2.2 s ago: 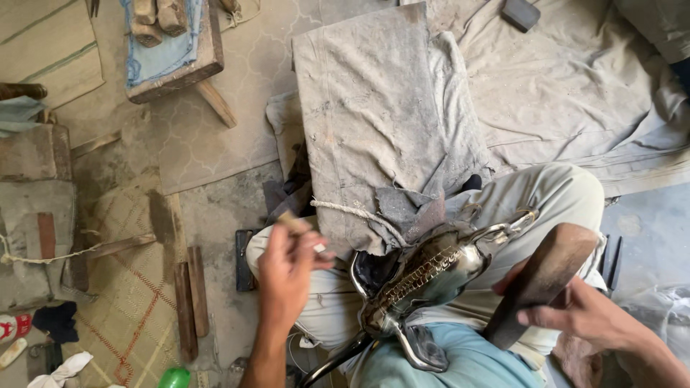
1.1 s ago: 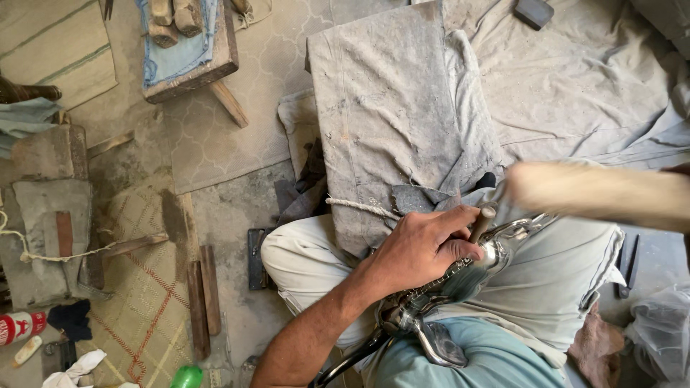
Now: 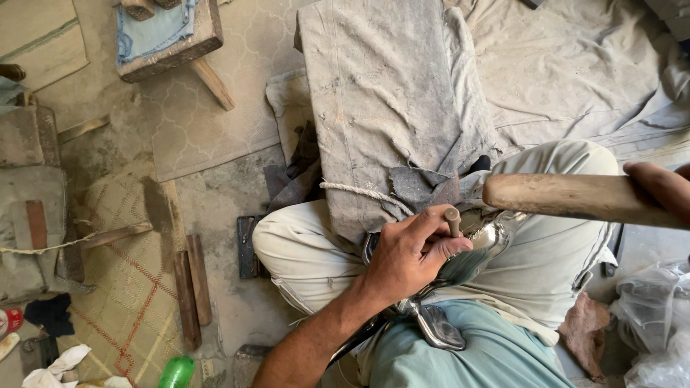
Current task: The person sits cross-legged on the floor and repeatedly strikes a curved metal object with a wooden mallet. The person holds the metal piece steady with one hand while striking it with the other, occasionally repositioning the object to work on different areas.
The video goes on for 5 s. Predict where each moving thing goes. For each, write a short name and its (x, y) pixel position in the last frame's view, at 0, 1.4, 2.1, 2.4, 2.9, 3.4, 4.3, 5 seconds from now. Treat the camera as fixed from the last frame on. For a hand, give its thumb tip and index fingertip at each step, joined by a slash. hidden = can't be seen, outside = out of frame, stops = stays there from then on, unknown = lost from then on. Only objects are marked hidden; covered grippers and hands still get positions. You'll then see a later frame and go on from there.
wooden mallet: (582, 197) (577, 154) (591, 153) (554, 203) (566, 197) (572, 178) (571, 146) (602, 145)
small metal punch: (453, 224) (446, 228) (453, 227) (456, 229) (459, 220) (469, 211) (447, 226) (450, 230)
left hand: (467, 246)/(458, 216) (462, 244)/(453, 220) (464, 245)/(458, 221) (469, 247)/(461, 224) (471, 244)/(459, 221) (477, 235)/(468, 209) (464, 248)/(451, 230) (465, 250)/(453, 223)
right hand: (649, 209)/(612, 147) (649, 206)/(591, 141) (663, 211)/(607, 151) (666, 221)/(609, 160) outside/(635, 154) (678, 193)/(615, 142) (649, 187)/(590, 132) (669, 210)/(610, 138)

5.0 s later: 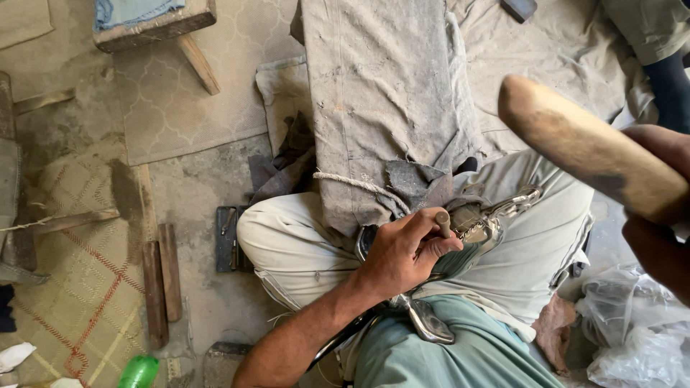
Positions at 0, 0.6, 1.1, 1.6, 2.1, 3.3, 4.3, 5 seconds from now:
wooden mallet: (591, 149) (545, 189) (565, 169) (554, 198) (561, 177) (601, 110) (599, 113) (581, 151)
small metal punch: (444, 225) (446, 225) (447, 223) (450, 222) (453, 212) (440, 221) stops
right hand: (647, 211)/(599, 143) (656, 206)/(597, 145) (653, 212)/(603, 147) (635, 217)/(600, 164) (614, 200)/(588, 155) (589, 171)/(583, 138) (584, 177)/(575, 135) (612, 186)/(605, 147)

